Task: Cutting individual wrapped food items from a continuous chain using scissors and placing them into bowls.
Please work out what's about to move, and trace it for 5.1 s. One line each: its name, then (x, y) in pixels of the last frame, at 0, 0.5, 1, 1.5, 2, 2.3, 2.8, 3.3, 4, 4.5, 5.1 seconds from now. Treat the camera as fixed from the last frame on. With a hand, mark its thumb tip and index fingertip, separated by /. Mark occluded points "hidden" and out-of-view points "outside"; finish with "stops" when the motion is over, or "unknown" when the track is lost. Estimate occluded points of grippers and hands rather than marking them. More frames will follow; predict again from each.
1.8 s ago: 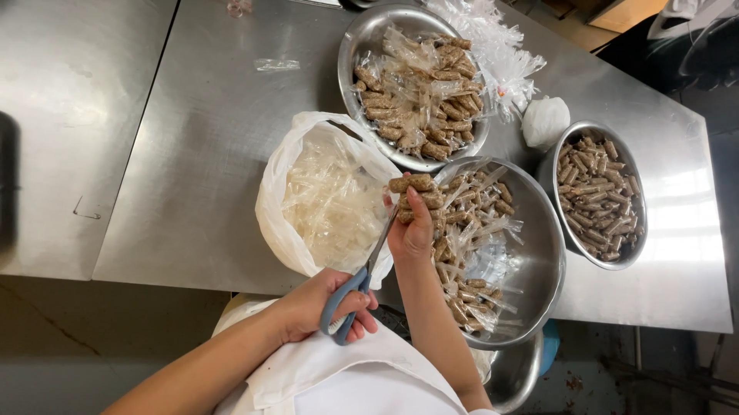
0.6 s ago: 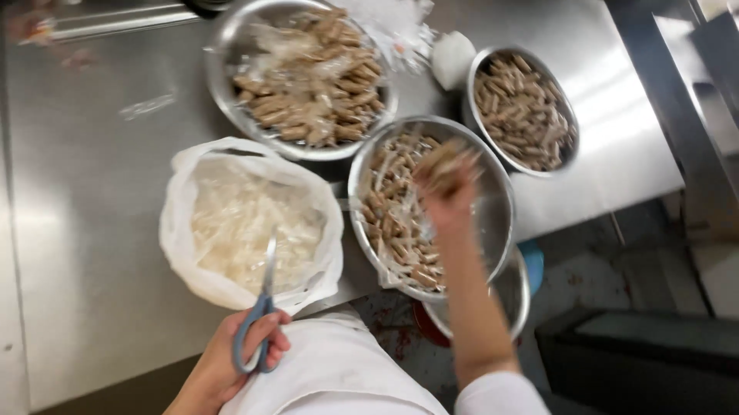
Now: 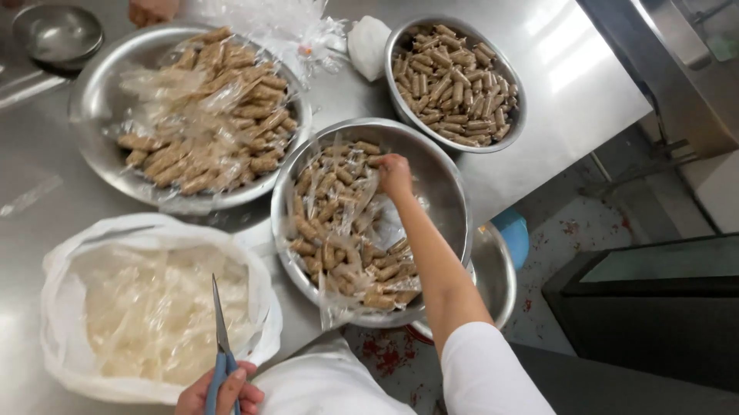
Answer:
blue-handled scissors: (224, 357) (247, 323) (268, 293) (260, 293) (255, 300) (263, 301) (174, 368) (190, 385) (163, 408) outside (160, 410)
bunch of wrapped brown food rolls: hidden (372, 148) (370, 134) (377, 147) (414, 176) (403, 155) (340, 203) (247, 267) (198, 302) (207, 308) (201, 316)
right hand: (385, 168)/(379, 162) (375, 155)/(372, 145) (366, 144)/(370, 133) (377, 161)/(379, 153) (413, 189)/(412, 185) (392, 172)/(392, 153) (346, 226)/(337, 200) (242, 299)/(231, 260) (201, 337)/(190, 303) (212, 332)/(205, 297) (208, 336)/(199, 303)

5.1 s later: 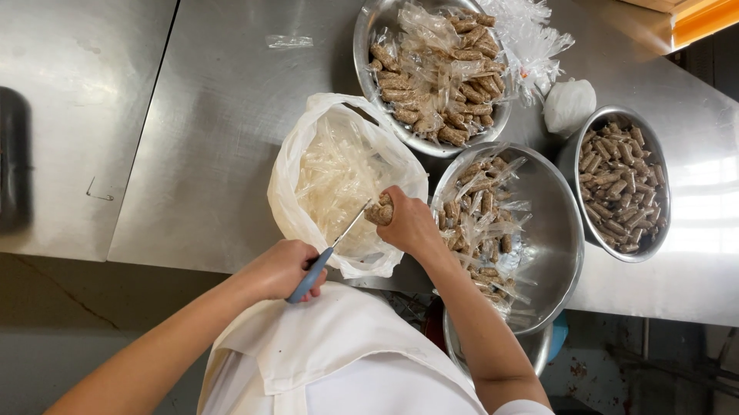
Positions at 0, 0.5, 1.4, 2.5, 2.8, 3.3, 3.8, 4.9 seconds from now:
blue-handled scissors: (326, 254) (325, 255) (388, 273) (382, 257) (379, 259) (375, 258) stops
bunch of wrapped brown food rolls: (380, 211) (381, 206) (447, 175) (438, 190) (439, 191) (439, 191) (431, 197) (420, 216)
left hand: (324, 280)/(315, 284) (322, 281)/(316, 283) (397, 293)/(392, 310) (391, 279)/(389, 290) (389, 283)/(388, 292) (386, 277)/(384, 289) (382, 274)/(382, 286) (378, 276)/(378, 289)
right hand: (377, 229)/(382, 201) (389, 216)/(385, 193) (455, 171)/(450, 154) (437, 185)/(437, 174) (439, 186)/(440, 174) (444, 187)/(443, 175) (435, 191)/(430, 184) (422, 212)/(419, 205)

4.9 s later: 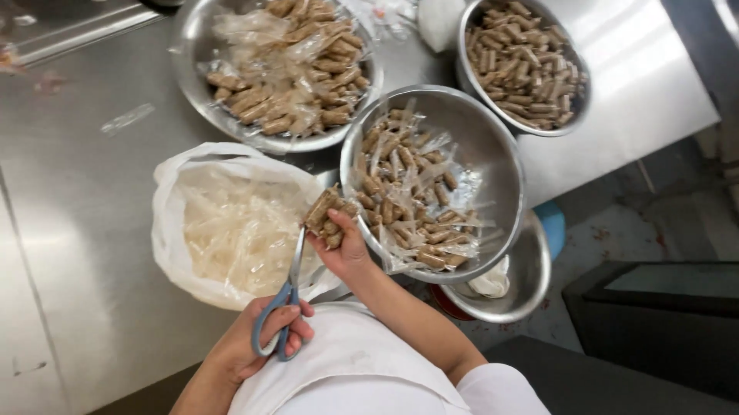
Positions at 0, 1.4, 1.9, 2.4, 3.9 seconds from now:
blue-handled scissors: (288, 290) (321, 253) (346, 238) (350, 233) (325, 272)
bunch of wrapped brown food rolls: hidden (488, 137) (457, 174) (476, 152) (405, 167)
left hand: (299, 305)/(309, 315) (334, 263)/(340, 276) (360, 247)/(363, 256) (365, 244)/(368, 252) (337, 291)/(330, 286)
right hand: (326, 213)/(322, 207) (490, 145)/(492, 142) (458, 180)/(452, 174) (480, 166)/(473, 152) (395, 193)/(392, 170)

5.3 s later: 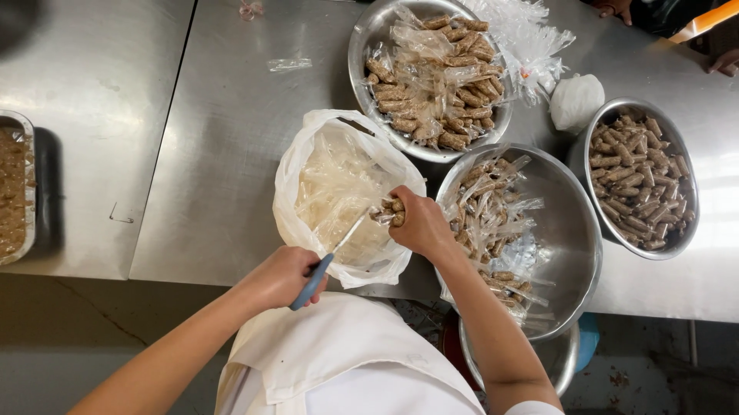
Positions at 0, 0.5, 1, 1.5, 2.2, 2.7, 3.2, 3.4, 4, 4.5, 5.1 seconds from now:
blue-handled scissors: (327, 259) (328, 259) (337, 264) (331, 254) (327, 239) (388, 274) (388, 272) (383, 265) (377, 279) (377, 269) (361, 263)
bunch of wrapped brown food rolls: (389, 212) (384, 205) (383, 190) (382, 206) (430, 184) (453, 182) (447, 195) (442, 198) (443, 197) (434, 205) (422, 208)
left hand: (325, 288)/(319, 290) (328, 285)/(319, 285) (341, 287)/(340, 296) (334, 282)/(332, 286) (339, 269)/(342, 272) (398, 299)/(392, 311) (395, 289)/(396, 309) (394, 281)/(393, 300) (385, 297)/(383, 314) (383, 289)/(385, 304) (371, 279)/(371, 294)
right hand: (393, 232)/(389, 202) (390, 224)/(386, 195) (396, 205)/(392, 182) (393, 218)/(387, 197) (411, 201)/(419, 174) (459, 175)/(453, 167) (445, 188)/(450, 177) (442, 195)/(447, 182) (448, 190)/(445, 182) (436, 200)/(433, 189) (419, 204)/(425, 193)

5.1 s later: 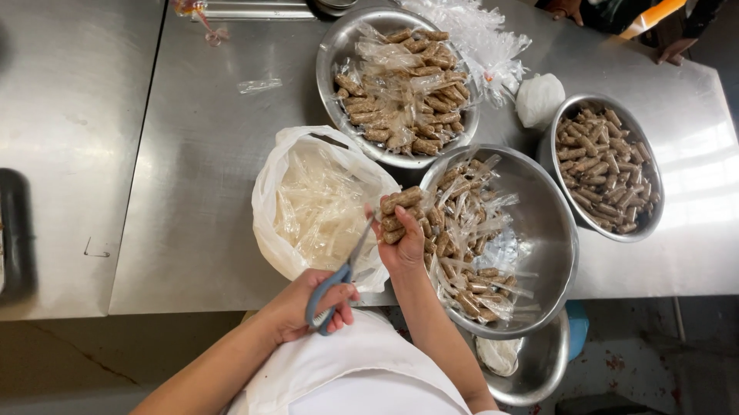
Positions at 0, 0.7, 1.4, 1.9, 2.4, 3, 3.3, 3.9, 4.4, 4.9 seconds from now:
blue-handled scissors: (344, 272) (315, 263) (354, 245) (398, 242) (381, 239) (419, 247) (420, 247) (419, 247) (427, 251) (425, 255)
bunch of wrapped brown food rolls: (400, 213) (379, 219) hidden hidden hidden hidden hidden hidden hidden hidden
bunch of wrapped brown food rolls: hidden hidden hidden (530, 223) (512, 210) (483, 217) (577, 210) (485, 235) (533, 235) (510, 247)
left hand: (354, 287)/(356, 301) (324, 281)/(326, 265) (366, 261)/(363, 256) (410, 260)/(405, 252) (388, 264)/(385, 246) (432, 262)/(426, 251) (432, 263)/(425, 252) (430, 262)/(424, 252) (437, 269)/(432, 256) (437, 273)/(429, 261)
right hand: (396, 209)/(401, 198) (376, 212)/(379, 211) (505, 237)/(500, 237) (527, 229)/(524, 228) (501, 218)/(503, 215) (487, 235)/(485, 222) (553, 205)/(566, 206) (491, 243)/(492, 230) (521, 240)/(523, 235) (516, 254)/(507, 247)

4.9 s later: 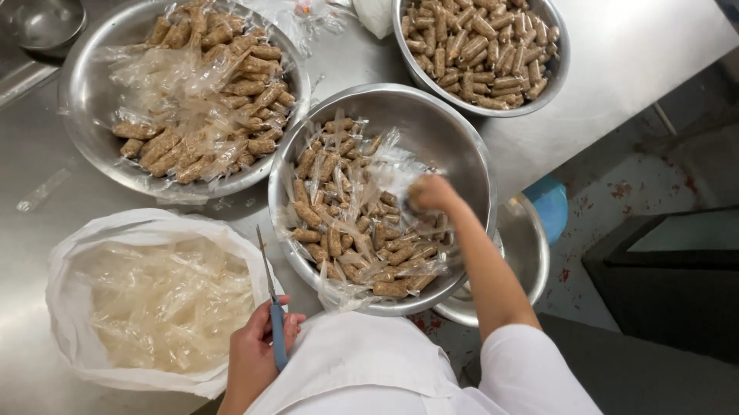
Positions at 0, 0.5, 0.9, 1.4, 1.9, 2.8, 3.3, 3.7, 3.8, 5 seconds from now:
blue-handled scissors: (276, 305) (293, 305) (238, 339) (164, 413) outside outside (158, 412) outside outside outside
bunch of wrapped brown food rolls: (415, 196) (384, 185) (417, 184) (212, 281) (189, 317) (212, 290) (214, 296) (223, 315) (211, 293) (168, 270)
left hand: (296, 320)/(291, 303) (308, 318)/(302, 295) (253, 357)/(246, 335) outside outside outside outside outside outside outside
right hand: (423, 201)/(412, 197) (388, 201)/(384, 179) (417, 192)/(423, 170) (207, 323)/(203, 276) (196, 346)/(182, 311) (228, 305)/(204, 283) (234, 302)/(214, 291) (240, 331)/(224, 314) (211, 319)/(200, 299) (161, 260)/(163, 242)

